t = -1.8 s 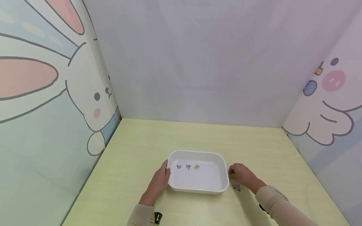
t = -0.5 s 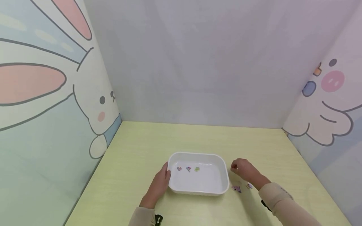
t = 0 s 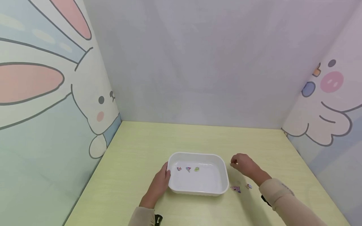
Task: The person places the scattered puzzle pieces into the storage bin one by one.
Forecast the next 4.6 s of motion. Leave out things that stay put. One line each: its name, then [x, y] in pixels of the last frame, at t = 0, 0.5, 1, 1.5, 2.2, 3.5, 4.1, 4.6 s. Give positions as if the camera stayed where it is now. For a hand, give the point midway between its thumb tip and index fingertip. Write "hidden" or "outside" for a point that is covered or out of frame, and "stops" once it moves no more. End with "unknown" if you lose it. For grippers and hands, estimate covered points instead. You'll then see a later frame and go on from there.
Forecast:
small dark purple puzzle piece: [231, 164] [228, 160] [219, 159] [211, 160] [206, 165] hidden hidden [207, 169]
right hand: [233, 167] [229, 163] [219, 161] [211, 164] [208, 168] stops

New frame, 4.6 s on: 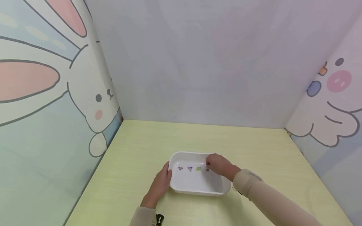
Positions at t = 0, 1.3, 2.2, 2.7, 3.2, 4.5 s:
right hand: [208, 170] [229, 164] [239, 179] [243, 184] [243, 185] [243, 179]

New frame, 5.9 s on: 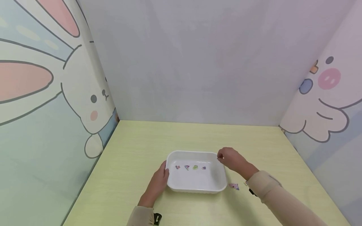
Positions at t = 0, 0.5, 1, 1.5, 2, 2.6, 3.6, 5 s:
small pale pink puzzle piece: [219, 159] [204, 160] [192, 165] [183, 169] hidden hidden [178, 179] [178, 179]
right hand: [219, 162] [204, 164] [193, 168] [184, 172] [181, 176] [178, 178] [180, 174] [204, 156]

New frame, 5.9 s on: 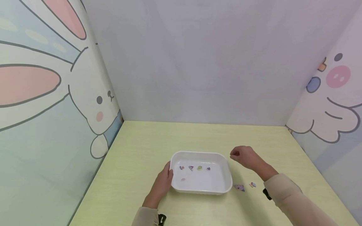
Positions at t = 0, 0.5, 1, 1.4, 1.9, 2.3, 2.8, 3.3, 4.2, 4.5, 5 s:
small multicolored puzzle piece: [253, 185] [253, 185] [253, 185] [252, 184] [252, 185] [251, 185] [252, 181] [249, 173] [240, 162] [234, 159] [222, 158]
right hand: [233, 159] [246, 170] [254, 181] [255, 187] [254, 188] [253, 188] [253, 183] [251, 176] [241, 165] [234, 163] [221, 162]

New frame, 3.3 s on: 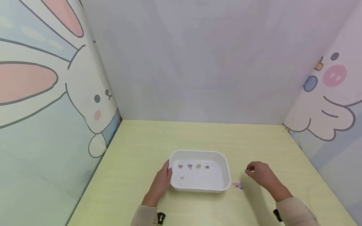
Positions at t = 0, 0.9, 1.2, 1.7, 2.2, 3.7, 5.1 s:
small multicolored puzzle piece: [248, 171] [239, 160] [232, 158] [221, 157] [209, 158] [190, 172] [192, 177]
right hand: [249, 174] [239, 164] [233, 161] [220, 160] [208, 162] [192, 176] [193, 178]

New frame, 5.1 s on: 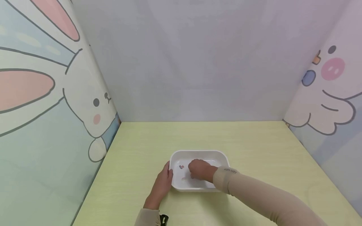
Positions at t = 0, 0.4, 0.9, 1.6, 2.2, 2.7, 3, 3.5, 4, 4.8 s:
right hand: [194, 177] [193, 175] [193, 170] [202, 162] [217, 159] [233, 162] [239, 167] [241, 179] [242, 185] [242, 188]

